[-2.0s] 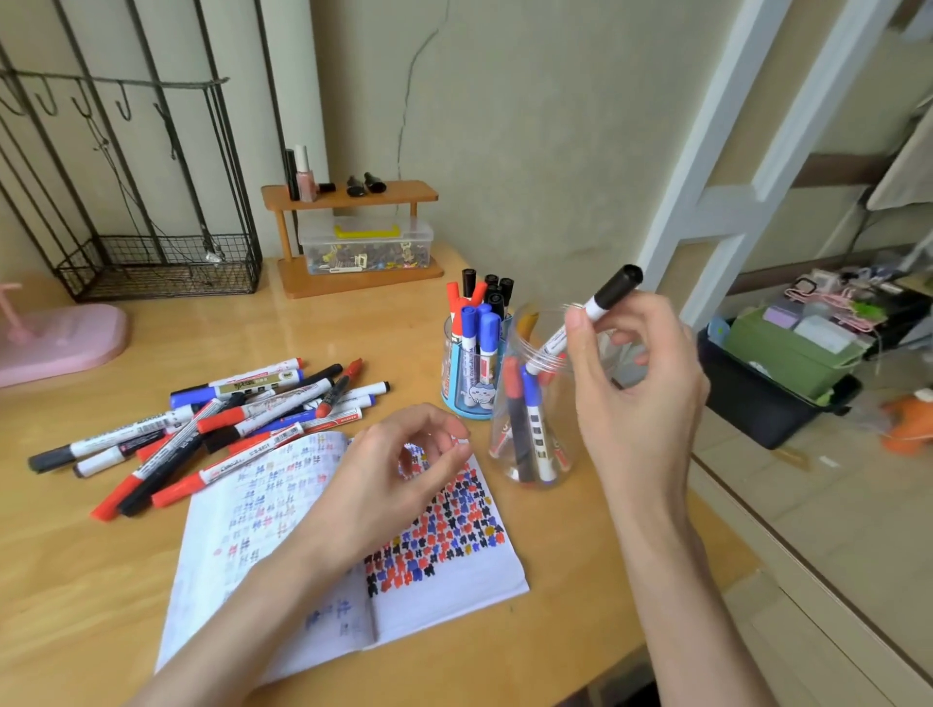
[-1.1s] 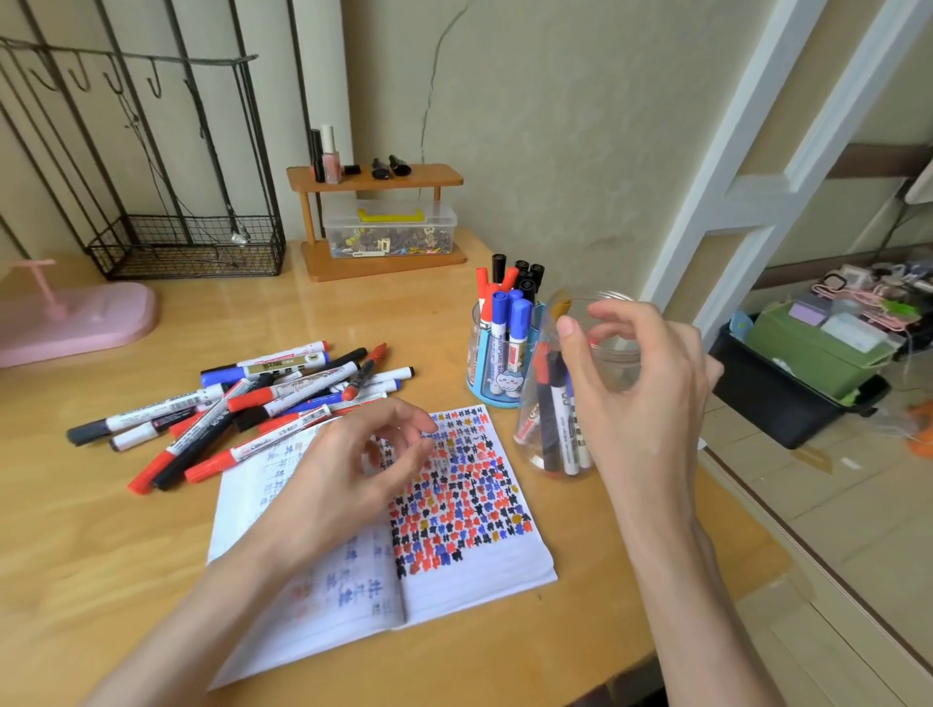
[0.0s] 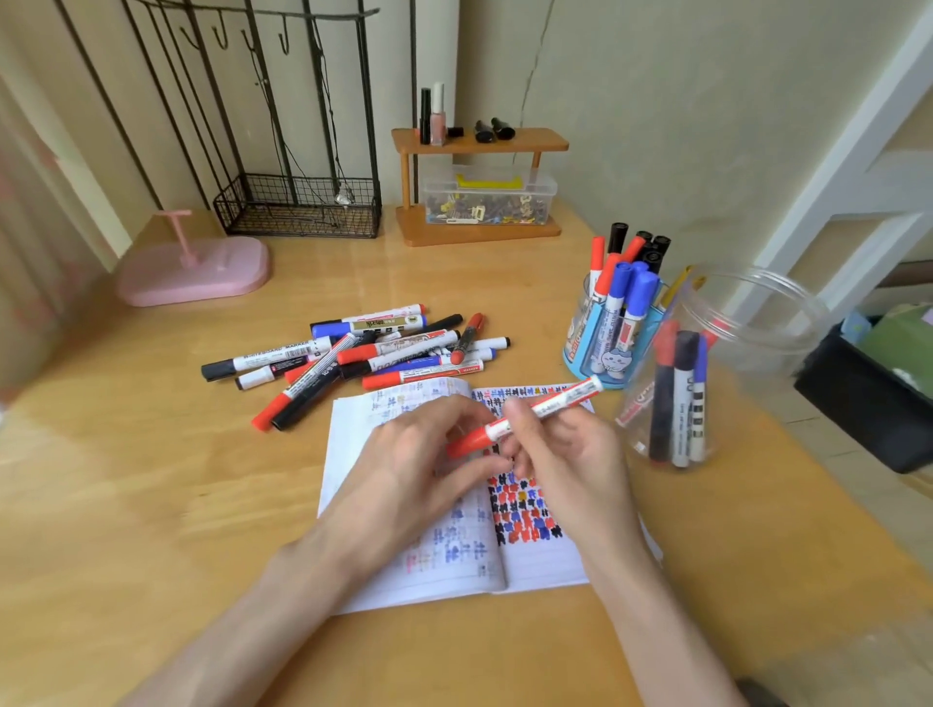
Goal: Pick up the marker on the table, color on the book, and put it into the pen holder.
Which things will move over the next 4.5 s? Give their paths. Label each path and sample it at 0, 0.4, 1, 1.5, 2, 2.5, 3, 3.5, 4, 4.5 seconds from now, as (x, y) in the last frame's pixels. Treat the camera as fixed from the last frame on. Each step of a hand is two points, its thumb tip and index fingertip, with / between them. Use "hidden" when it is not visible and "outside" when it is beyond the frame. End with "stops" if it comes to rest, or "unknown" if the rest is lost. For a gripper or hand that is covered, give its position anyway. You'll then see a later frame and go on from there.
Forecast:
white marker with red cap: (525, 415) (570, 432) (588, 453) (599, 463) (607, 468) (613, 469) (716, 457) (655, 498) stops
left hand: (505, 456)/(489, 432) (513, 455)/(500, 476) (518, 464)/(501, 486) (533, 475)/(531, 471) (551, 478)/(530, 493) (550, 483)/(549, 469) (507, 454)/(492, 487) (536, 483)/(510, 482) (532, 482)/(525, 465) (528, 483)/(527, 461)
right hand: (514, 404)/(511, 443) (551, 417)/(535, 456) (555, 440)/(543, 458) (571, 449)/(556, 462) (568, 451)/(561, 474) (575, 458)/(565, 468) (683, 434)/(653, 451) (608, 491)/(610, 512) (604, 497)/(599, 513) (607, 494)/(609, 512)

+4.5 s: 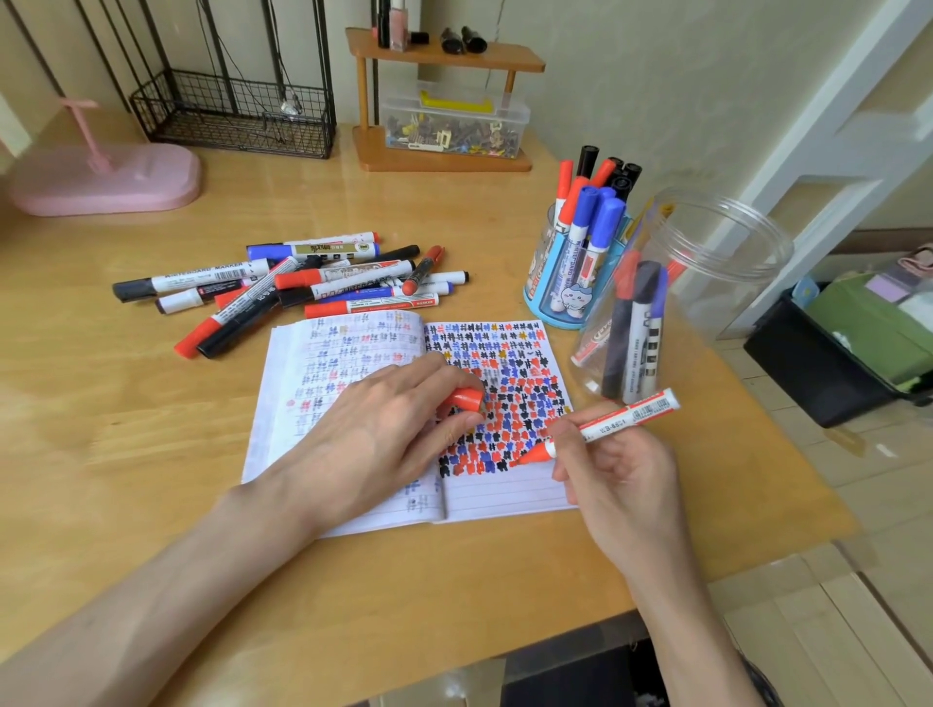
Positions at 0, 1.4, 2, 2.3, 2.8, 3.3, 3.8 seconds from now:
white marker with red cap: (599, 427) (644, 401) (570, 401) (548, 411) (549, 408) (542, 392) (537, 381)
left hand: (475, 414)/(477, 393) (486, 422)/(487, 407) (483, 416)/(487, 402) (475, 417)/(482, 408) (468, 416)/(483, 413) (493, 409)/(491, 407) (519, 403)/(508, 396)
right hand: (555, 427)/(555, 444) (597, 390)/(589, 394) (550, 391)/(547, 395) (517, 412)/(517, 398) (511, 413)/(515, 399) (526, 420)/(602, 332) (540, 382)/(536, 348)

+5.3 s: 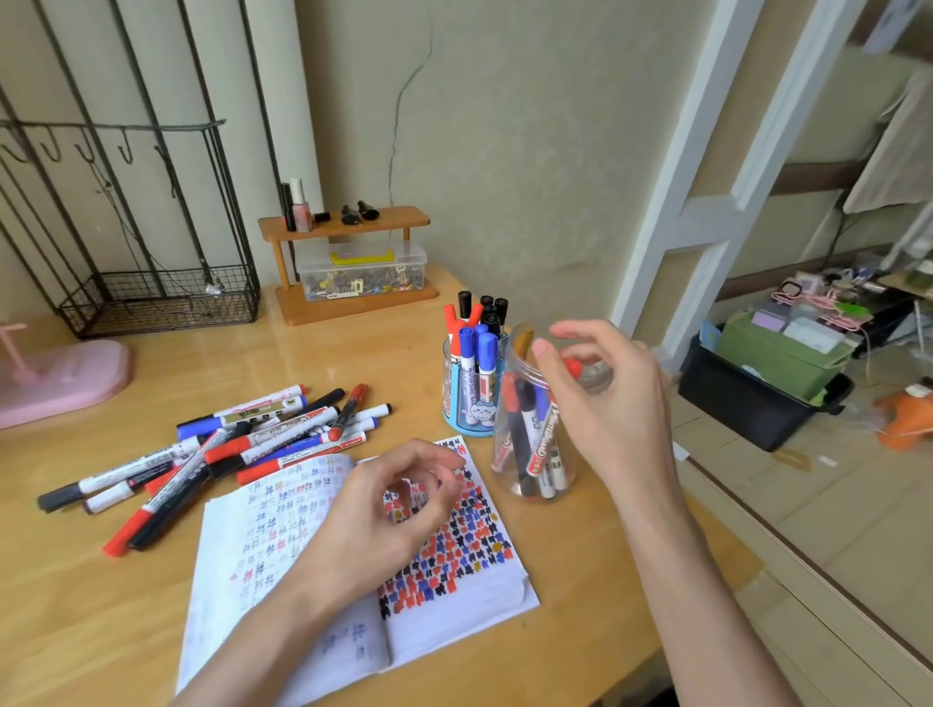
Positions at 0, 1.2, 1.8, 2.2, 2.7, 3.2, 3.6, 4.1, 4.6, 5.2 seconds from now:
white marker with red cap: (551, 423) (570, 415) stops
black marker with red cap and red end: (347, 411) (341, 409) (297, 425) (381, 479) (501, 495) (503, 523) (517, 521) (514, 530) stops
left hand: (453, 484)/(463, 472) (293, 498)/(294, 484) (288, 490)/(272, 429) (345, 524)/(352, 522) (352, 553)/(364, 588) (371, 539)/(378, 552) (376, 544)/(381, 545) (378, 551)/(383, 550) (380, 553)/(384, 551) (374, 552)/(394, 529)
right hand: (541, 341)/(550, 334) (347, 441)/(324, 414) (303, 441)/(299, 413) (359, 484)/(358, 497) (479, 487)/(467, 501) (479, 517)/(481, 539) (478, 533)/(474, 540) (472, 549)/(475, 559) stops

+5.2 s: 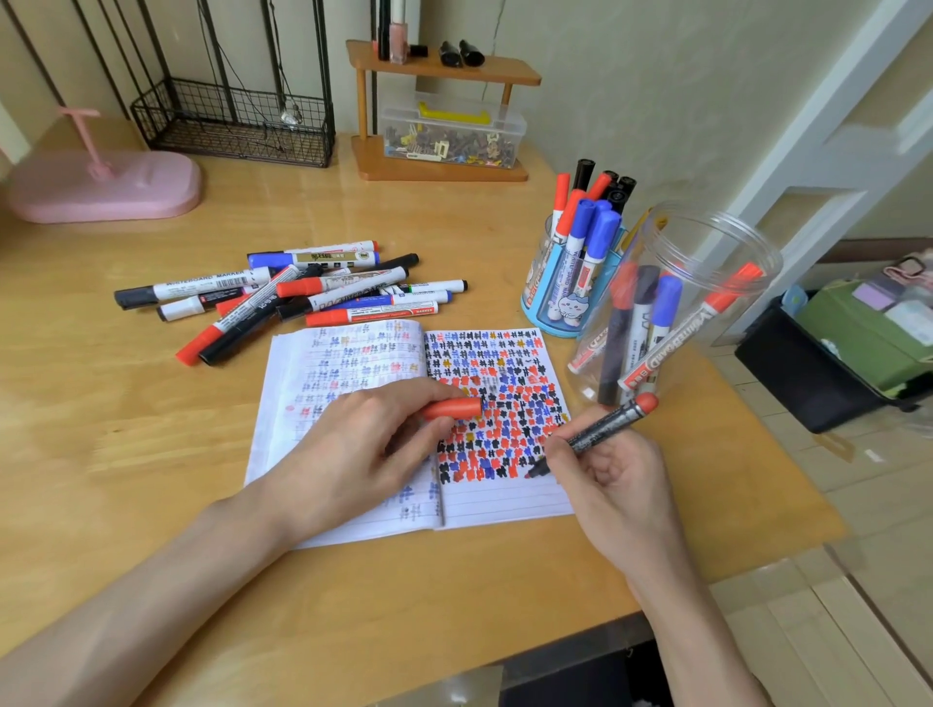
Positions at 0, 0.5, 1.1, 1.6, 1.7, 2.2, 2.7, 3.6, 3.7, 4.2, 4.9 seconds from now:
black marker with red cap and red end: (593, 434) (562, 435) (542, 446) (520, 435) (520, 435) (635, 436) (932, 595) hidden hidden hidden hidden
white marker with black cap and black end: (348, 290) (348, 290) (348, 290) (348, 290) (348, 290) (348, 290) (348, 290) (348, 290) (348, 290) (348, 290) (370, 306)
left hand: (449, 418)/(468, 401) (474, 452)/(488, 425) (482, 453)/(500, 429) (460, 429)/(474, 415) (460, 431)/(475, 416) (529, 472)/(541, 429) (785, 561)/(792, 537) (465, 353)/(475, 346) (394, 342)/(407, 333) (279, 319)/(277, 273) (345, 340)/(311, 336)
right hand: (548, 444)/(551, 454) (546, 445)/(556, 430) (532, 460)/(540, 439) (545, 439)/(535, 429) (544, 441)/(534, 429) (677, 416)/(644, 424) outside/(922, 572) (586, 405)/(582, 410) (526, 385)/(520, 385) (442, 361)/(439, 357) (438, 371)/(436, 365)

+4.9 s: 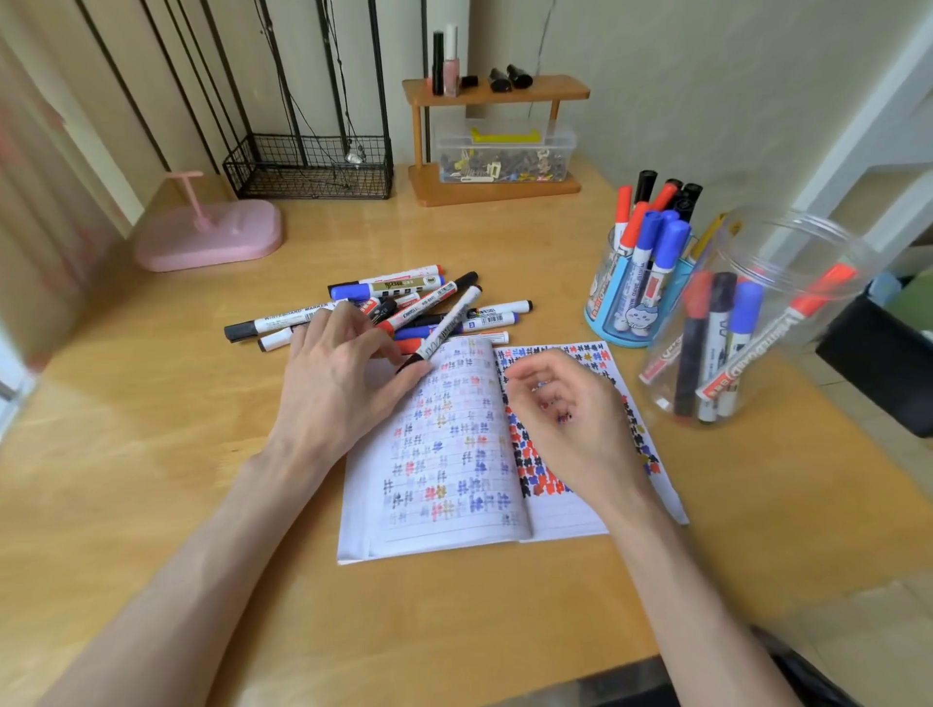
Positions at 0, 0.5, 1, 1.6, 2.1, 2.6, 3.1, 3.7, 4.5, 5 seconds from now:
white marker with black cap and black end: (442, 328) (554, 368) (615, 412) (719, 406) (690, 425) stops
left hand: (423, 361)/(390, 359) (507, 412)/(493, 393) (545, 436)/(536, 458) (527, 430)/(521, 458) (548, 446)/(541, 430) stops
right hand: (512, 388)/(511, 382) (536, 364)/(530, 401) (587, 410)/(571, 418) (668, 388)/(644, 419) (622, 437)/(630, 443) (623, 439)/(629, 444) (625, 438)/(632, 445) (629, 439)/(634, 450) (617, 450)/(628, 456) (622, 447)/(629, 450)

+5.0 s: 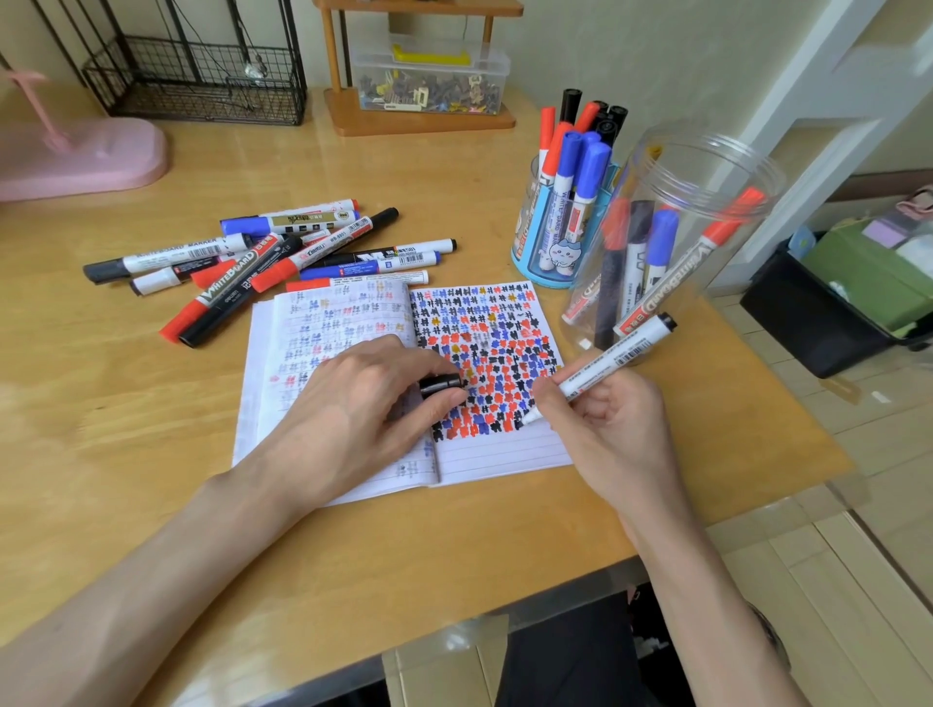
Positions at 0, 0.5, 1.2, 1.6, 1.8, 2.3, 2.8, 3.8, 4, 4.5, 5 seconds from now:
white marker with black cap and black end: (602, 366) (622, 358) (560, 377) (556, 393) (555, 399) (532, 344) (581, 252) (669, 198) (643, 286) stops
all-black marker: (241, 290) (241, 290) (241, 290) (241, 290) (241, 290) (241, 290) (241, 290) (241, 290) (241, 290) (236, 273) (268, 261)
left hand: (459, 388)/(457, 373) (460, 386)/(469, 353) (465, 412)/(470, 377) (463, 400)/(477, 378) (462, 402)/(482, 384) (465, 392)/(471, 385) (550, 372)/(533, 331) (555, 285)/(543, 279) (523, 278)/(507, 282) (254, 298)/(235, 271) (280, 286)/(258, 267)
right hand: (538, 386)/(544, 389) (551, 372)/(558, 379) (534, 382)/(531, 372) (525, 401)/(522, 385) (520, 404)/(520, 389) (561, 369)/(607, 306) (582, 268)/(598, 230) (686, 134)/(712, 83) (646, 160)/(671, 219) (558, 224)/(587, 202) (461, 293)/(464, 272)

